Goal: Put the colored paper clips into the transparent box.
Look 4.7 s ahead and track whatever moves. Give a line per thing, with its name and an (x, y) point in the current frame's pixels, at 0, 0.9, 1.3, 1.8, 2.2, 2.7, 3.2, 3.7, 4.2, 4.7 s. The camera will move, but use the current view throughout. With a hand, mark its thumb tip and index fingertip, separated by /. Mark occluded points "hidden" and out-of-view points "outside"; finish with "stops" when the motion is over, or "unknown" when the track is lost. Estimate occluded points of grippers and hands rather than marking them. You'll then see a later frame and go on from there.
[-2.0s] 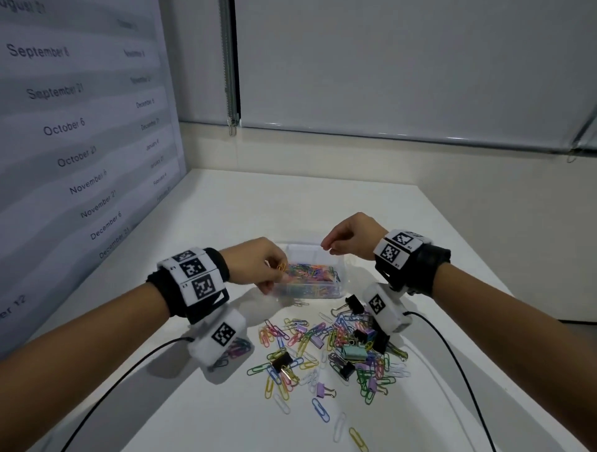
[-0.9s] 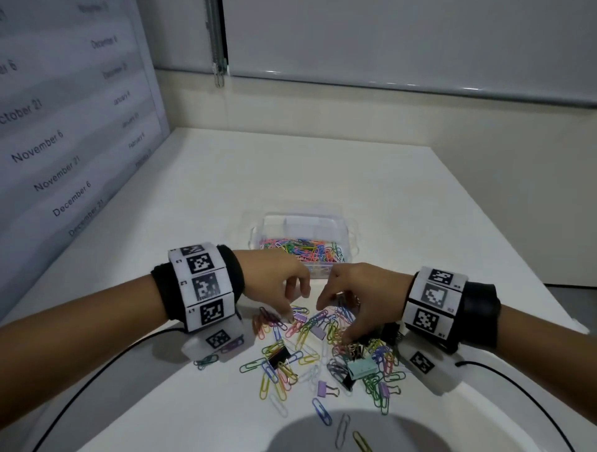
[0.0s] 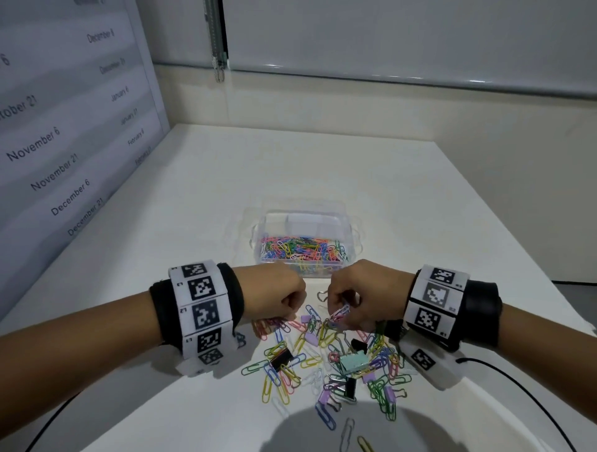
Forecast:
left hand: (296, 310)/(292, 310) (307, 233)/(299, 236) (294, 260)/(295, 261) (258, 351)/(290, 296) (285, 329)/(298, 312) (286, 321)/(295, 321) (302, 237)/(309, 238) (310, 301)/(316, 286) (322, 377)/(337, 321) (310, 356)/(322, 339)
right hand: (337, 324)/(330, 311) (328, 239)/(315, 232) (337, 275)/(328, 276) (337, 348)/(308, 299) (335, 340)/(317, 328) (344, 332)/(334, 332) (330, 242)/(328, 238) (363, 290)/(352, 289) (386, 398)/(356, 336) (375, 356)/(366, 342)

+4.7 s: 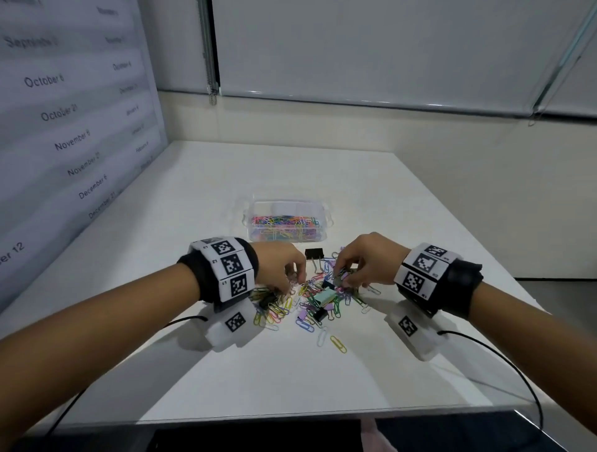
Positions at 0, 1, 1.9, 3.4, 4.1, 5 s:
left hand: (293, 289)/(302, 280) (275, 215)/(280, 202) (260, 216)/(264, 215) (283, 300)/(290, 278) (265, 247)/(273, 245) (275, 192)/(279, 197)
right hand: (341, 283)/(335, 276) (321, 198)/(307, 200) (343, 235)/(339, 237) (320, 306)/(307, 282) (323, 272)/(317, 270) (308, 193)/(299, 205)

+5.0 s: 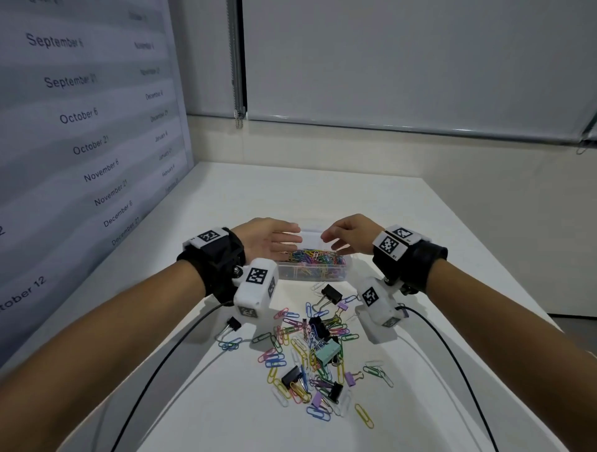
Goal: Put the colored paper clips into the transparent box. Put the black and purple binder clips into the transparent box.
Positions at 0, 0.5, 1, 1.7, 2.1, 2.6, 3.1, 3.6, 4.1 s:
black binder clip: (332, 294) (332, 294) (331, 293) (377, 269) (385, 281) (386, 279) stops
black binder clip: (319, 328) (319, 328) (319, 328) (326, 332) (297, 290) (251, 287) hidden hidden hidden
purple binder clip: hidden hidden hidden (344, 311) (344, 311) (344, 312) (381, 323) (382, 329) (382, 329)
purple binder clip: hidden hidden hidden hidden hidden hidden (309, 320) (270, 292) (254, 299)
left hand: (298, 228)/(303, 233) (291, 256)/(297, 252) (303, 328)/(311, 304) (324, 334)/(324, 314) (299, 293)/(290, 285) (251, 300)/(249, 281) (309, 329)/(317, 321) (277, 292)/(277, 290) (257, 313)/(263, 290)
right hand: (333, 229)/(323, 240) (342, 229)/(323, 232) (342, 299)/(322, 281) (372, 279)/(377, 267) (377, 277)/(388, 269) (343, 315)/(339, 307) (386, 325)/(380, 324) (345, 305)/(332, 308) (318, 299)/(304, 294)

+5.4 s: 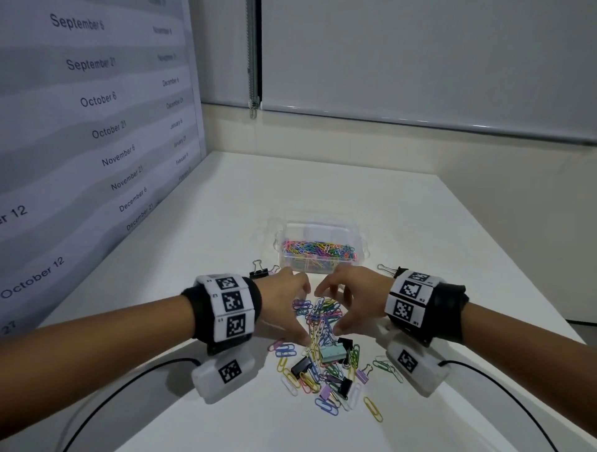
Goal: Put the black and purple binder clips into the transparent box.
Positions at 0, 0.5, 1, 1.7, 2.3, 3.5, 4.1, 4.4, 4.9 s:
mint green binder clip: (333, 353) (333, 353) (333, 353) (333, 353) (333, 353) (333, 353) (323, 354) (306, 300) (263, 283)
black binder clip: hidden hidden hidden hidden hidden (365, 305) (367, 306) (396, 299) hidden
left hand: (314, 342)/(310, 291) (315, 309)/(313, 299) (311, 237)/(311, 236) (291, 275)/(301, 263) (284, 342)/(288, 300) (328, 310)/(337, 296) (327, 363)/(330, 341) (316, 308)/(306, 292) (274, 297)/(254, 281)
right hand: (331, 329)/(314, 291) (330, 309)/(327, 305) (337, 242)/(333, 240) (350, 286)/(341, 278) (323, 332)/(307, 298) (349, 232)/(338, 234) (367, 320)/(347, 295) (393, 312)/(386, 297) (347, 331)/(326, 336)

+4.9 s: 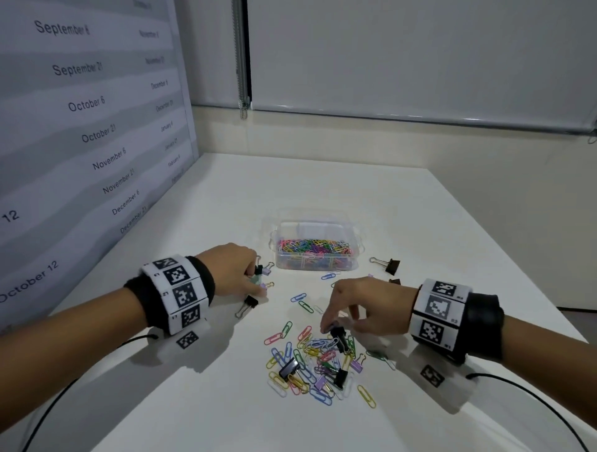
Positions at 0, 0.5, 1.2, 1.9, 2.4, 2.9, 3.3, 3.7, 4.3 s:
black binder clip: (289, 369) (288, 368) (294, 356) (275, 322) (260, 294) stops
black binder clip: (340, 378) (340, 378) (340, 378) (340, 378) (339, 374) (311, 325) (239, 283) (248, 302) hidden
small black binder clip: (338, 332) (347, 323) (367, 319) (386, 315) hidden hidden hidden hidden hidden
small black binder clip: (342, 345) (342, 345) (344, 346) (395, 287) hidden hidden hidden (396, 302) hidden
purple binder clip: (356, 366) (356, 366) (356, 366) (356, 366) (366, 356) (373, 328) (376, 322) (379, 315) hidden
purple binder clip: (321, 382) (321, 382) (321, 382) (321, 382) (321, 382) (321, 382) (321, 382) (316, 378) (308, 372)
left hand: (268, 292)/(249, 277) (291, 388)/(306, 363) (292, 359)/(303, 343) (289, 311)/(294, 293) (346, 383)/(351, 369) (329, 329)/(326, 316) (251, 282)/(249, 275) (261, 312)/(256, 294) (282, 381)/(279, 337)
right hand: (340, 322)/(320, 328) (356, 322)/(343, 320) (349, 353)/(341, 332) (395, 301)/(398, 293) (367, 362)/(354, 345) (376, 336)/(371, 330) (342, 369)/(333, 355) (318, 380)/(312, 384) (311, 374)/(308, 360)

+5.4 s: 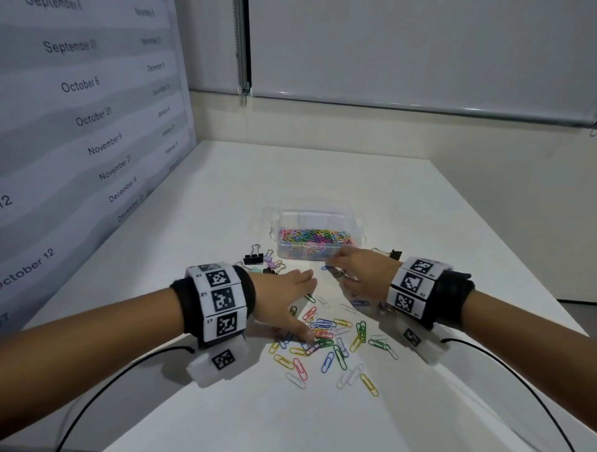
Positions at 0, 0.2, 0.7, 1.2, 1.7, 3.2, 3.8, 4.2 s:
bunch of colored paper clips: hidden hidden (320, 334) (324, 319) (339, 253) hidden hidden hidden
bunch of colored paper clips: hidden hidden hidden hidden (319, 334) (319, 334) (319, 348) (320, 328)
left hand: (315, 335)/(318, 275) (312, 363)/(318, 291) (287, 367)/(305, 298) (317, 333)/(314, 315) (304, 296)/(307, 299) (287, 328)/(302, 302) (289, 378)/(306, 329) (314, 345)/(312, 323)
right hand: (343, 273)/(327, 264) (336, 281)/(326, 280) (367, 376)/(338, 302) (322, 335)/(325, 312) (338, 263)/(329, 261) (327, 315)/(303, 320) (353, 402)/(324, 324) (321, 343)/(318, 323)

